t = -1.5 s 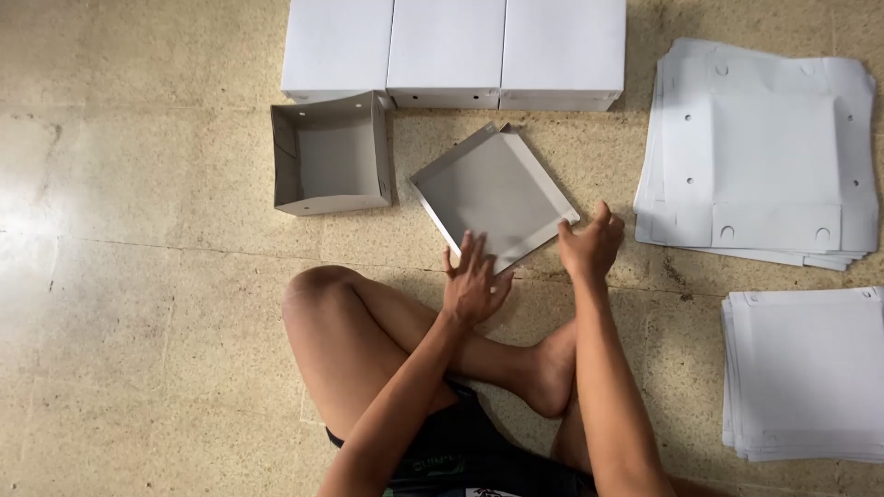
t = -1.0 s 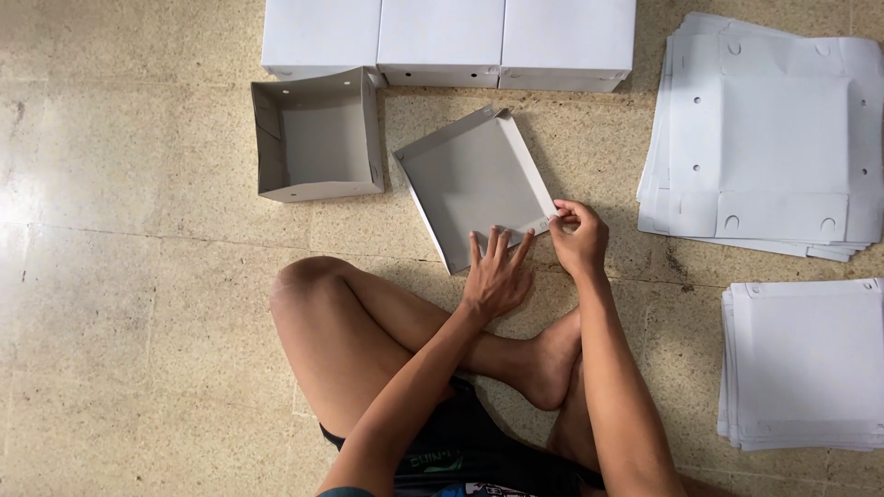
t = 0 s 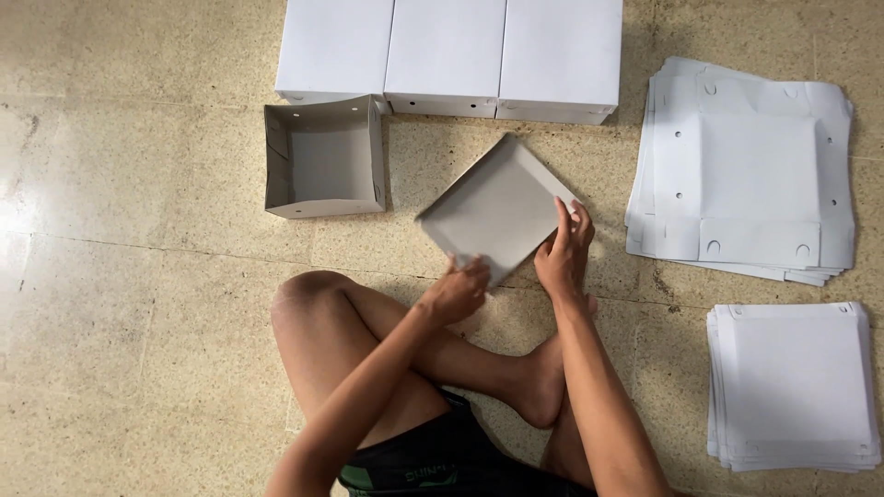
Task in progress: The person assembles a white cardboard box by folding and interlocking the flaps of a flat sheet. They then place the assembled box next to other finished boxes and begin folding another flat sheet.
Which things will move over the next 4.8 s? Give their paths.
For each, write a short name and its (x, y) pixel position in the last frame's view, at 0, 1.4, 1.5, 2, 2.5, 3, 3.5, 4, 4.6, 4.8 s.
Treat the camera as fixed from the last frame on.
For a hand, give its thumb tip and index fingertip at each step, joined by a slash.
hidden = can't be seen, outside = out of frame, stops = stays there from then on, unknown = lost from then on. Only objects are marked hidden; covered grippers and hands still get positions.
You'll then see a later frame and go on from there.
shallow white cardboard box lid: (500, 210) (505, 205) (506, 205) (506, 202) (505, 201) (502, 208) (502, 210) (501, 210) (499, 225) (499, 229)
left hand: (481, 293)/(483, 284) (465, 260)/(459, 260) (465, 261)/(455, 242) (486, 261)/(481, 263) (471, 205)/(473, 237) (482, 218)/(485, 247) (490, 228)/(489, 257) (491, 225)/(492, 252) (443, 278)/(458, 272) (444, 274)/(451, 269)
right hand: (554, 244)/(557, 198) (560, 241)/(575, 243) (561, 242)/(576, 237) (527, 204)/(518, 231) (527, 212)/(518, 240) (536, 213)/(525, 245) (534, 214)/(523, 245) (573, 222)/(557, 247) (551, 223)/(540, 240) (540, 257)/(547, 245)

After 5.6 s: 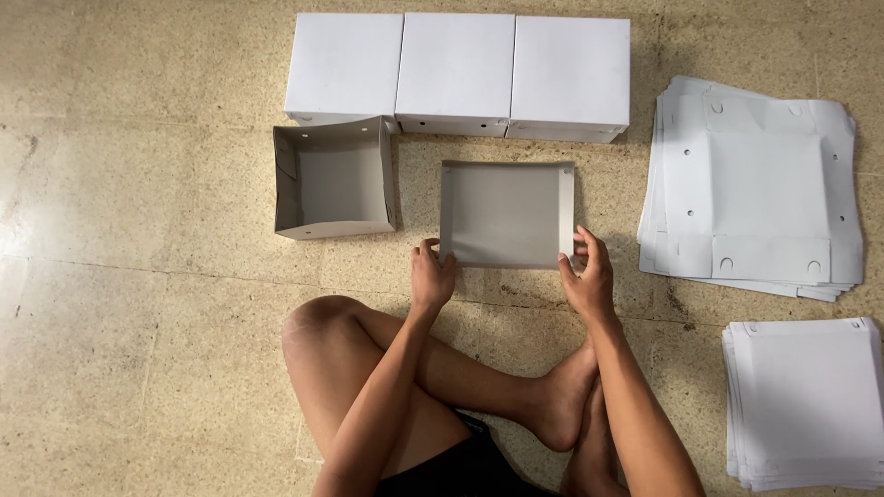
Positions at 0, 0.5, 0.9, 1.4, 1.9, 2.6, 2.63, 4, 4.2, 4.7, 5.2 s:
shallow white cardboard box lid: (507, 214) (504, 203) (490, 211) (503, 243) (523, 300) (521, 315) (521, 316) (534, 305) (540, 304) (556, 290) (569, 294)
left hand: (453, 258)/(440, 245) (454, 261)/(436, 228) (514, 291)/(529, 268) (490, 314)/(500, 315) (468, 374)/(474, 372) (435, 344)/(445, 350) (433, 343)/(444, 349) (462, 350)/(473, 346) (469, 347)/(475, 340) (477, 348)/(483, 317) (505, 349)/(492, 307)
right hand: (562, 256)/(580, 227) (557, 254)/(577, 233) (556, 262)/(543, 248) (657, 279)/(634, 252) (603, 330)/(625, 238) (619, 334)/(604, 316) (618, 334)/(604, 318) (625, 311)/(617, 297) (629, 312)/(615, 297) (633, 320)/(629, 277) (639, 345)/(635, 298)

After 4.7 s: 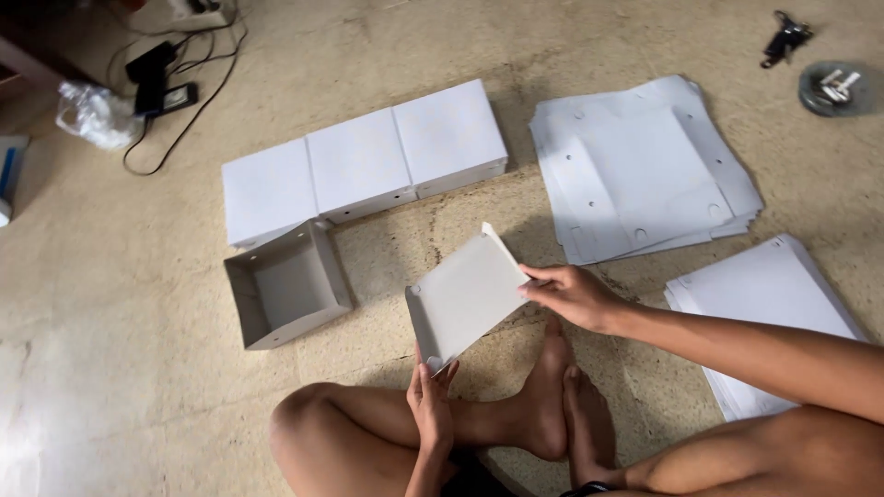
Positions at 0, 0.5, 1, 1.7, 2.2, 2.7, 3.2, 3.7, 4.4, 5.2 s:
shallow white cardboard box lid: (468, 295) (480, 295) (466, 285) (467, 287) (508, 264) (500, 264) (468, 267) (478, 262) stops
left hand: (423, 367)/(426, 342) (443, 358)/(428, 329) (448, 355)/(430, 330) (485, 370)/(476, 363) (523, 327)/(525, 313) (547, 345)/(542, 323) (532, 332)/(526, 311) (531, 320)/(525, 303) (535, 319)/(530, 307) (527, 316)/(529, 308)
right hand: (526, 294)/(518, 264) (545, 315)/(532, 279) (527, 287)/(526, 263) (505, 306)/(499, 284) (571, 296)/(572, 292) (545, 317)/(550, 301) (533, 312)/(545, 280) (539, 301)/(543, 295) (542, 307)/(543, 308) (547, 305)/(545, 305)

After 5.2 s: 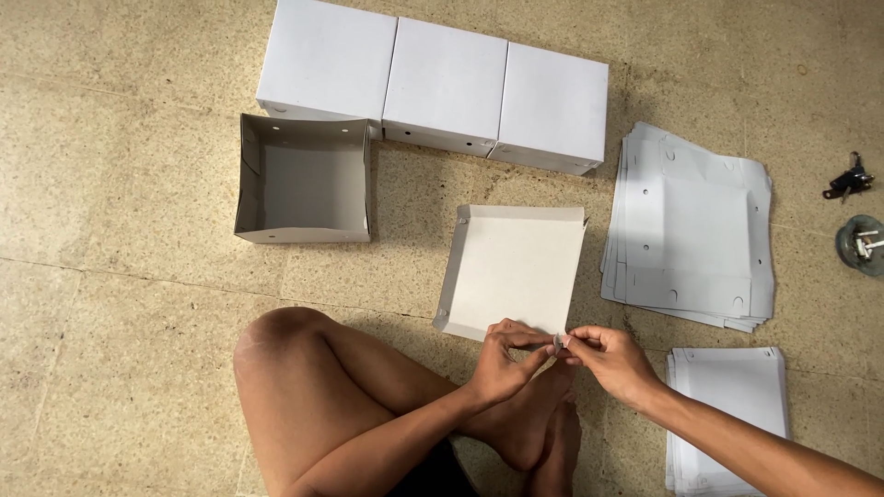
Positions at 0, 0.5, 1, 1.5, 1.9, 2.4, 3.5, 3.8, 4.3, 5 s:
shallow white cardboard box lid: (512, 273) (512, 272) (515, 270) (512, 271) (514, 272) (514, 270) (494, 270) stops

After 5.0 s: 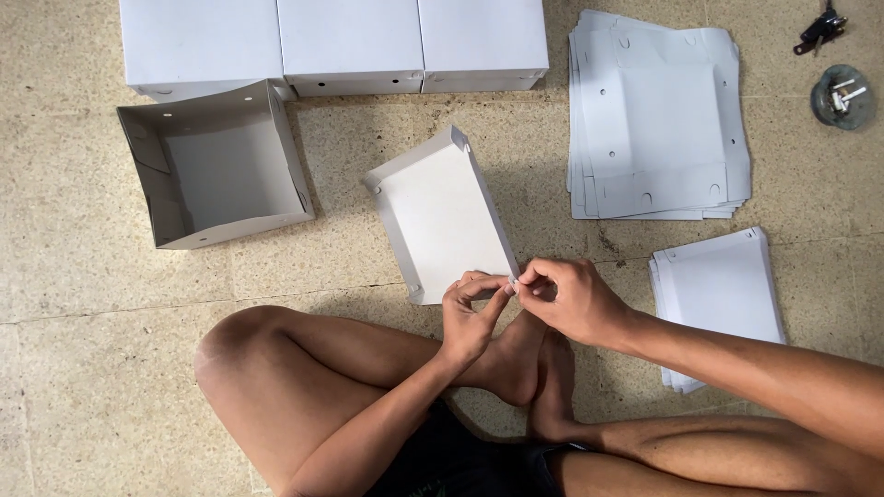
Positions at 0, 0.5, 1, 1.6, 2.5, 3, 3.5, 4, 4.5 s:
shallow white cardboard box lid: (439, 221) (429, 223) (438, 220) (434, 219) (439, 220) (498, 293) (478, 306) (484, 261) (478, 240)
left hand: (514, 289)/(513, 283) (509, 284)/(505, 278) (507, 282)/(506, 279) (498, 281)/(497, 285) (505, 289)/(500, 298) (459, 373)/(458, 363) (438, 391)/(428, 355) (412, 342)/(413, 303) (425, 325)/(424, 316)
right hand: (520, 294)/(523, 292) (523, 297)/(506, 285) (517, 292)/(511, 266) (513, 292)/(500, 282) (522, 293)/(517, 227) (531, 269)/(536, 196) (524, 320)/(509, 261) (537, 311)/(529, 249) (520, 299)/(522, 230)

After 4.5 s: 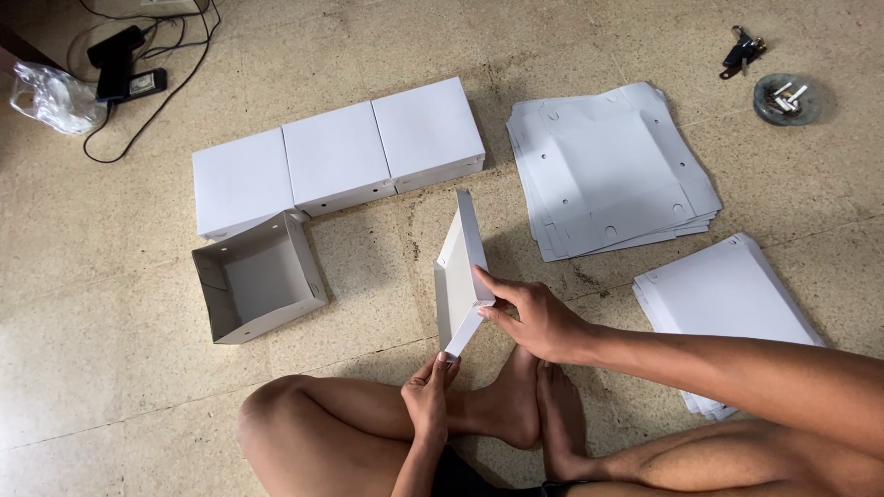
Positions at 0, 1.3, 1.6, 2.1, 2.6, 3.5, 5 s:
shallow white cardboard box lid: (460, 279) (359, 299) (342, 323) (341, 325) (340, 321) (336, 321) (341, 314)
left hand: (440, 358)/(445, 353) (399, 328)/(398, 316) (410, 325)/(406, 317) (409, 320)/(408, 314) (403, 319)/(402, 313) (398, 320)/(401, 313) (394, 324)/(400, 326)
right hand: (487, 316)/(476, 262) (403, 322)/(397, 301) (407, 328)/(393, 304) (411, 318)/(409, 315) (405, 309)/(403, 308) (404, 313)/(406, 309) (405, 319)/(396, 311)

